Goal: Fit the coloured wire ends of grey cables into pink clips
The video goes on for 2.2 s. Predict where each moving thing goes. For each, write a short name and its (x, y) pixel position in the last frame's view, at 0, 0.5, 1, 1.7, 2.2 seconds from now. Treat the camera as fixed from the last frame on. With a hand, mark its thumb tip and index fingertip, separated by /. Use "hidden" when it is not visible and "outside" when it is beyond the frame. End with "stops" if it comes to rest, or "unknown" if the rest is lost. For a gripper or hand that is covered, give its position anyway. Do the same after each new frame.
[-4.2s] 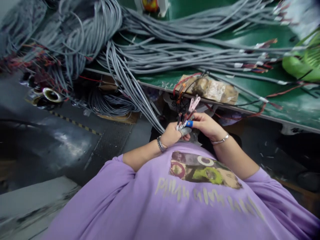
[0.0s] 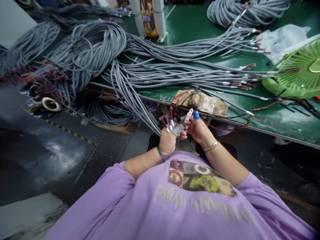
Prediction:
left hand: (186, 124)/(182, 129) (186, 131)/(183, 134) (182, 129)/(183, 131) (184, 128)/(185, 127) (186, 130)/(185, 129)
right hand: (192, 112)/(185, 121) (182, 128)/(185, 131) unknown

